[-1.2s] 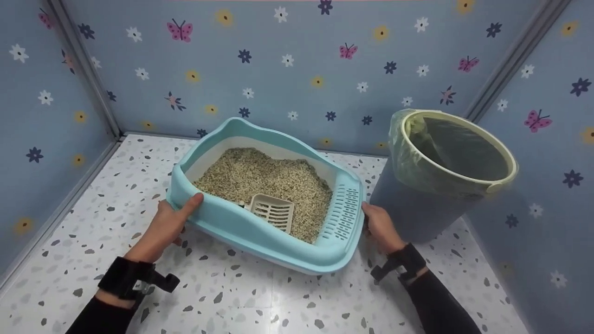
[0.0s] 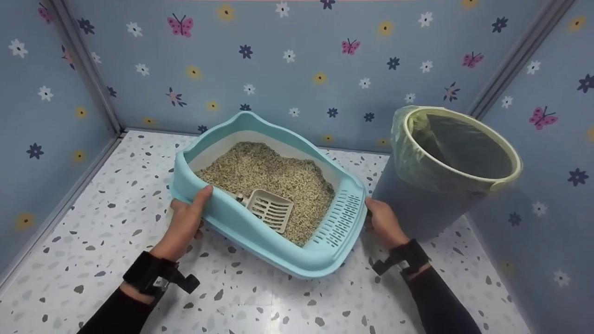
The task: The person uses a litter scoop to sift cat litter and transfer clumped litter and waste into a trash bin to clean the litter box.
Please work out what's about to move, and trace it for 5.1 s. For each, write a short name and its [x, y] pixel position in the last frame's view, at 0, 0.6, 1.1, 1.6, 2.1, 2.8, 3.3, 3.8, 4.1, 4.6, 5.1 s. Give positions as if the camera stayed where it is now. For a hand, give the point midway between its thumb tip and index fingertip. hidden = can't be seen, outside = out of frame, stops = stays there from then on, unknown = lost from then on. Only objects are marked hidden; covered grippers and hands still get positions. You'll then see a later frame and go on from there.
left hand: [193, 189] [201, 190] [203, 173] [214, 188] [206, 179] [206, 178] [207, 184] [210, 181] [209, 177] [208, 185] [210, 180]
right hand: [356, 199] [358, 198] [356, 211] [356, 203] [352, 211] [344, 212] [335, 206] [335, 210] [334, 217] [329, 198] [331, 207]

